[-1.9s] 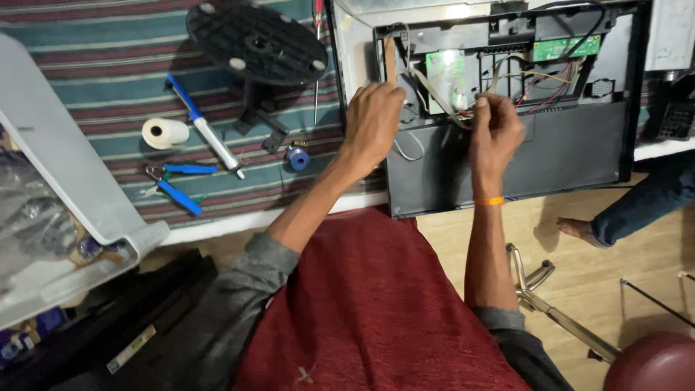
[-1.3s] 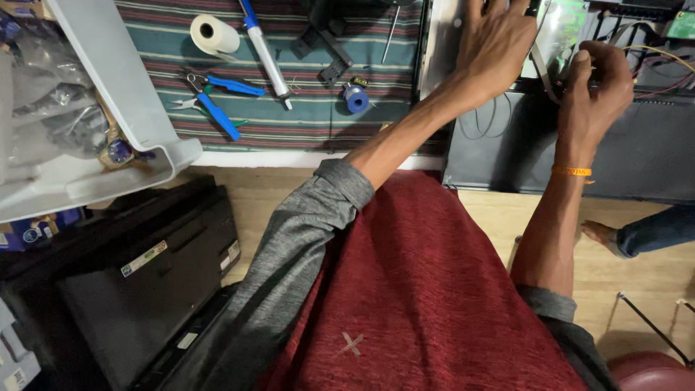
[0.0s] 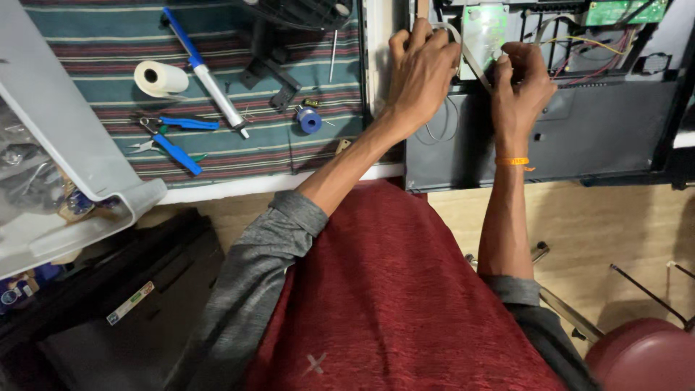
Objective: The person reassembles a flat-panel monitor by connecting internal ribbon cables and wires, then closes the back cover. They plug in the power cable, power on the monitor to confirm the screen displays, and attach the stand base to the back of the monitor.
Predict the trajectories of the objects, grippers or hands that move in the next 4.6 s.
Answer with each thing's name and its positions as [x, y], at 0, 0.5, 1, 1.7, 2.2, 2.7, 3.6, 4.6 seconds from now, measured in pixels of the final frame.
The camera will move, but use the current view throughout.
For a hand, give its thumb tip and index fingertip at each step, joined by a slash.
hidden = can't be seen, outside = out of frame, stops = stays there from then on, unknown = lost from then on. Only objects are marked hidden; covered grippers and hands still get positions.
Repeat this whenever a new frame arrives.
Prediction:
flat grey ribbon cable: [475, 65] [488, 60] [500, 49] [478, 34] [391, 21] outside outside [378, 11]
left hand: [453, 68]/[453, 63] [456, 64]/[457, 63] [466, 61]/[467, 56] [447, 47]/[446, 43] [378, 43]/[379, 32] [381, 34]/[378, 24] [378, 32]/[374, 23] [370, 37]/[377, 29]
right hand: [507, 58]/[508, 50] [511, 56]/[515, 48] [512, 53]/[517, 44] [494, 40]/[500, 33] [423, 32]/[430, 21] [423, 18]/[429, 9] [419, 18]/[425, 9] [428, 25]/[435, 16]

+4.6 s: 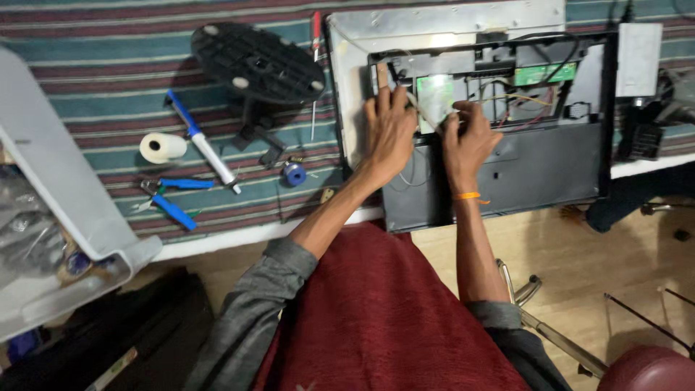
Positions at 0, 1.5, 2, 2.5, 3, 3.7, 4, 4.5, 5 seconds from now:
flat grey ribbon cable: [426, 115] [424, 114] [425, 112] [413, 103] stops
thin white wire: [415, 182] [415, 182] [419, 176] [391, 127] [372, 84] [353, 88] [362, 85] [360, 95] [356, 128]
left hand: [403, 127]/[409, 120] [407, 118]/[407, 109] [413, 121]/[408, 116] [417, 103]/[415, 105] [420, 130]/[427, 120] [396, 121]/[401, 113] [399, 122]/[407, 109] [406, 121]/[408, 110] [405, 116]/[407, 97]
right hand: [453, 114]/[458, 107] [450, 107]/[454, 100] [450, 108]/[457, 98] [425, 120]/[425, 124] [436, 132]/[436, 135] [414, 115]/[419, 105] [437, 119]/[443, 120] [435, 110]/[439, 111] [428, 109]/[435, 110]

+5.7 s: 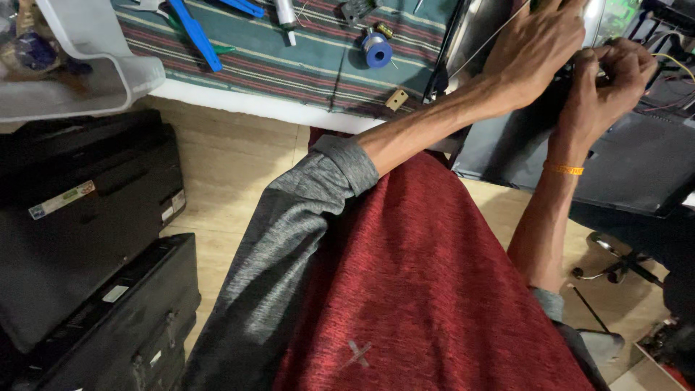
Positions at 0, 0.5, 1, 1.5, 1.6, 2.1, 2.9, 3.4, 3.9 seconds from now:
thin white wire: [494, 35] [490, 34] [493, 34] [490, 35] [491, 33] [491, 32] [505, 17] outside outside
left hand: [557, 37]/[562, 29] [543, 52]/[556, 38] [550, 50]/[556, 37] [548, 45]/[553, 35] [552, 45]/[555, 35] [558, 41]/[559, 34] [547, 51]/[557, 47] [554, 55]/[563, 46] [555, 55]/[566, 42]
right hand: [588, 48]/[594, 61] [582, 56]/[578, 65] [582, 56]/[582, 64] [577, 57]/[581, 58] [579, 53]/[583, 59] [580, 57]/[589, 56] [597, 75]/[648, 32] [593, 82]/[643, 36] [600, 82]/[647, 38]

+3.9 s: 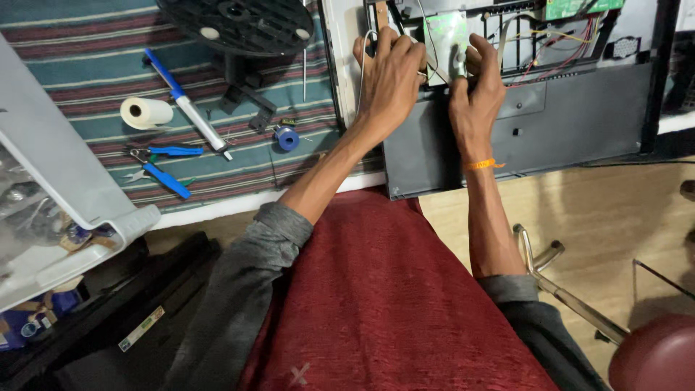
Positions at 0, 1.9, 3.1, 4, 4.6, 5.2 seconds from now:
black monitor back cover: [519, 85] outside outside outside outside outside
left hand: [420, 76]/[420, 65] outside outside outside outside outside

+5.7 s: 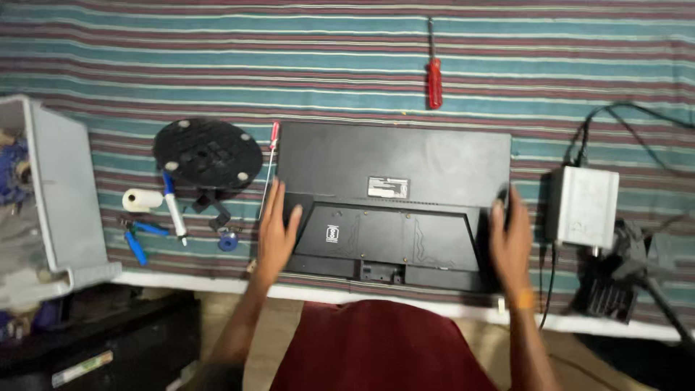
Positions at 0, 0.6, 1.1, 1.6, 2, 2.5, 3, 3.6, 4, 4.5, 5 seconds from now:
black monitor back cover: [391, 201] [346, 198] [332, 150] [334, 128] [329, 122] [331, 123] [329, 120] [329, 120] [330, 122] [329, 126] [330, 151]
monitor display panel: hidden hidden [304, 185] [313, 158] [309, 149] [310, 143] [302, 143] [297, 146] [299, 145] [294, 153] [289, 182]
black power cable: [619, 104] [619, 104] [619, 104] [593, 128] [583, 126] [579, 124] [575, 117] [579, 113] [576, 112] [582, 77] [615, 130]
left hand: [300, 203]/[281, 179] [255, 221]/[246, 217] [252, 159]/[227, 133] [294, 150]/[271, 123] [289, 146]/[266, 120] [285, 146]/[263, 119] [288, 142]/[264, 116] [291, 142]/[268, 116] [291, 146]/[269, 120] [294, 149]/[268, 121] [287, 167]/[251, 142]
right hand: [493, 197]/[510, 181] [449, 233]/[451, 236] [448, 167]/[466, 155] [495, 146]/[512, 150] [480, 153]/[489, 153] [484, 151]/[492, 150] [485, 148]/[491, 144] [489, 146]/[498, 144] [491, 142]/[502, 145] [499, 127]/[510, 125] [505, 153]/[510, 151]

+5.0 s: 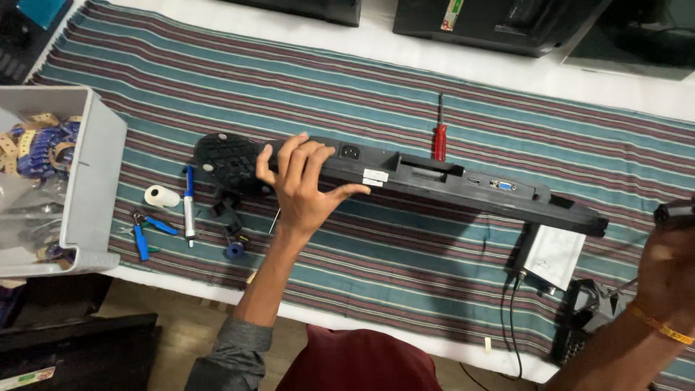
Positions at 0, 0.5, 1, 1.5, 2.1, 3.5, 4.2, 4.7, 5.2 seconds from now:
black monitor back cover: [429, 176] [379, 133] [385, 163] [411, 178] [388, 169] [380, 142] [381, 136] [418, 90] [446, 86]
monitor display panel: [426, 195] [375, 158] [381, 180] [397, 192] [375, 201] [371, 175] [369, 165] [396, 127] [427, 130]
black power cable: [679, 212] outside outside [427, 88] [367, 153] [360, 107] [347, 87] [399, 22] [399, 22]
left hand: [370, 187]/[330, 152] [321, 164]/[280, 133] [324, 185]/[288, 161] [342, 188]/[318, 149] [334, 200]/[304, 166] [336, 185]/[313, 150] [336, 177]/[313, 143] [349, 99]/[337, 65] [336, 81]/[326, 62]
right hand: [643, 210]/[652, 208] [616, 8]/outside outside [353, 134]/[351, 121] [360, 175]/[363, 160] [372, 142]/[381, 147] [350, 142]/[366, 154] [402, 119]/[402, 122] [432, 275]/[429, 274]

